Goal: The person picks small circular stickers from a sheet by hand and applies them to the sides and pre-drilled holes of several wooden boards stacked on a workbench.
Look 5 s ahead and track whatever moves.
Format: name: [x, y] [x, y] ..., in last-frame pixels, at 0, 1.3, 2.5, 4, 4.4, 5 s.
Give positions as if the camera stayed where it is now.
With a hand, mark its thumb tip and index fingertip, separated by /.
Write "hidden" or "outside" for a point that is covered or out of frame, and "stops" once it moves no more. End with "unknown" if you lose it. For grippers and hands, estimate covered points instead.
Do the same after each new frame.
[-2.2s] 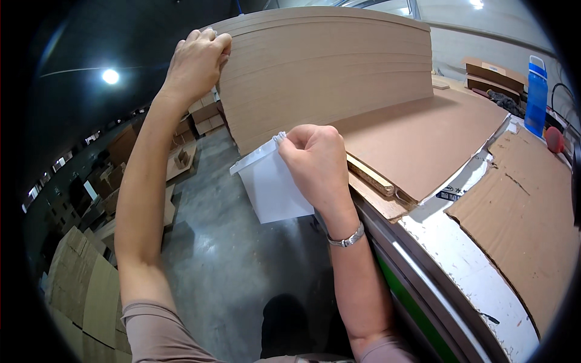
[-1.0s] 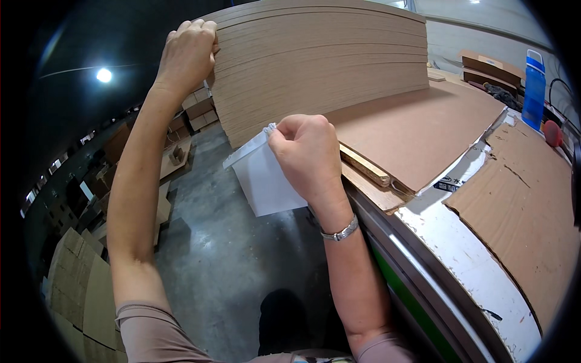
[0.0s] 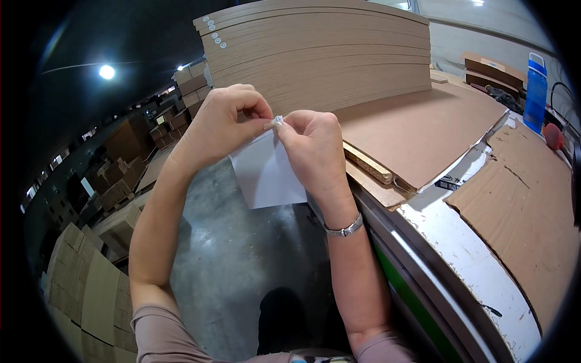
left hand: [268, 126]/[266, 119] [222, 48]/[218, 47] [272, 121]/[271, 115] [221, 49]/[219, 47] [219, 66]/[209, 77] [236, 141]/[233, 130]
right hand: [279, 122]/[279, 131] [284, 123]/[284, 131] [283, 124]/[280, 133] [285, 131]/[285, 130] [286, 125]/[284, 125] [264, 132]/[267, 122]

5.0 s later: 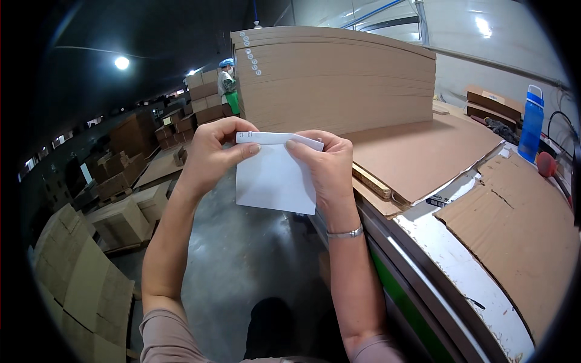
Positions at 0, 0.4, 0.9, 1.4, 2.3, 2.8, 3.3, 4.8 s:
left hand: [258, 149]/[256, 139] [247, 143]/[247, 131] [256, 144]/[254, 141] [255, 78]/[252, 77] [249, 137]/[252, 133] [251, 147]/[248, 139] [247, 147]/[244, 142] [255, 80]/[251, 76]

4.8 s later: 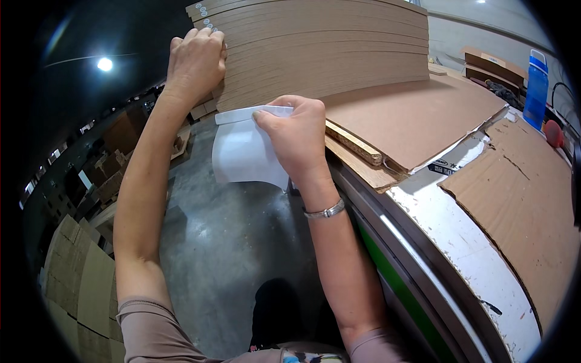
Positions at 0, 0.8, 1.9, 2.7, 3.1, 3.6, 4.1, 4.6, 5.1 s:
white sticker sheet: [251, 146] [248, 143] [229, 165] [229, 165] [229, 167] [234, 164] [238, 165] [245, 156] [246, 152]
left hand: [221, 51]/[217, 48] [231, 112]/[231, 113] [210, 144]/[208, 128] [208, 144]/[209, 141] [207, 149]/[209, 144] [208, 137]/[205, 125] [216, 136]/[211, 130] [220, 109]/[216, 106] [224, 58]/[222, 53]
right hand: [258, 113]/[263, 113] [258, 109]/[263, 109] [231, 143]/[230, 130] [233, 141]/[235, 134] [235, 142]/[238, 136] [239, 136]/[242, 131] [239, 134]/[241, 134] [254, 125]/[254, 127] [253, 123]/[254, 124]

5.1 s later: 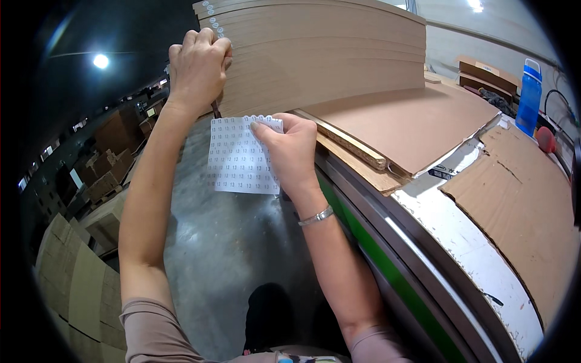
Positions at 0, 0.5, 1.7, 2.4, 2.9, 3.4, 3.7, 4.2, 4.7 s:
left hand: [226, 58]/[223, 53] [225, 57]/[219, 52] [228, 73]/[222, 72] [216, 63]/[205, 62] [247, 124]/[246, 117] [235, 110]/[233, 105] [218, 71]/[216, 68] [226, 72]/[226, 69] [226, 78]/[222, 74]
right hand: [253, 125]/[254, 126] [253, 125]/[253, 126] [253, 125]/[253, 128] [252, 127]/[252, 130] [263, 124]/[262, 141] stops

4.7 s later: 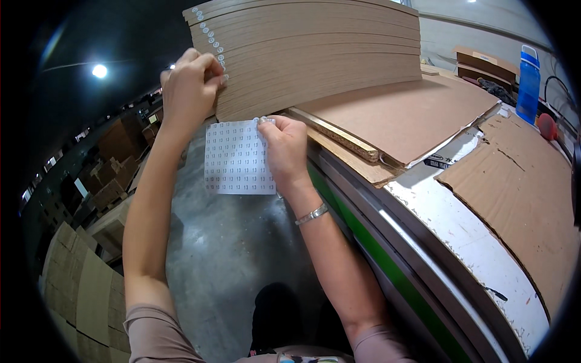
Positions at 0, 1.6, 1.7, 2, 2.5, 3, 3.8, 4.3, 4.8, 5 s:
white sticker sheet: [240, 157] [239, 158] [239, 158] [240, 158] [239, 161] [224, 182] [263, 274] [267, 281] stops
left hand: [220, 81]/[216, 77] [223, 79]/[219, 77] [221, 79]/[217, 76] [215, 79]/[211, 77] [219, 83]/[216, 78] [204, 182]/[205, 175] [249, 267]/[250, 264] [255, 274]/[255, 271] [257, 275]/[257, 273] [257, 277]/[257, 275]
right hand: [260, 121]/[259, 140] [261, 120]/[258, 141] [262, 120]/[259, 141] [264, 120]/[261, 141] [263, 125]/[257, 141] [243, 114]/[241, 114] [241, 80]/[242, 77] [242, 84]/[242, 82] stops

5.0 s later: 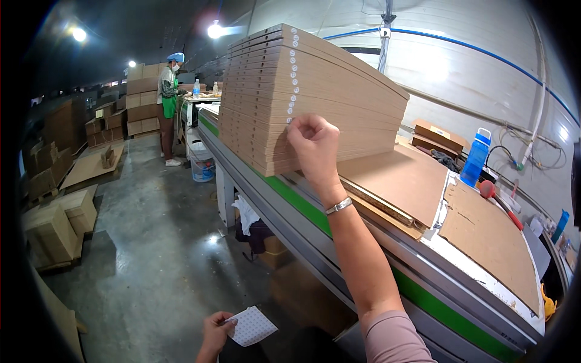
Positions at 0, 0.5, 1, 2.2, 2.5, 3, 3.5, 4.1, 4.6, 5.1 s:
white sticker sheet: [251, 326] [251, 320] [262, 231] [238, 242] [237, 267] [230, 280] [237, 275] [243, 250] [235, 250] [228, 253]
small round sticker: hidden hidden hidden [290, 150] [290, 140] [287, 133] hidden hidden hidden hidden
left hand: [236, 321]/[236, 320] [234, 316]/[233, 312] [241, 222]/[235, 196] [215, 227]/[214, 221] [219, 253]/[217, 249] [214, 268]/[212, 265] [218, 263]/[216, 260] [227, 231]/[221, 222] [220, 243]/[216, 236] [213, 239]/[210, 238]
right hand: [293, 127]/[292, 131] [299, 122]/[304, 131] [268, 210]/[265, 200] [289, 154]/[290, 154] [292, 141]/[292, 141] [290, 135]/[290, 137] [301, 139]/[301, 138] [275, 222]/[271, 217] [268, 228]/[259, 222] [261, 232]/[256, 227]

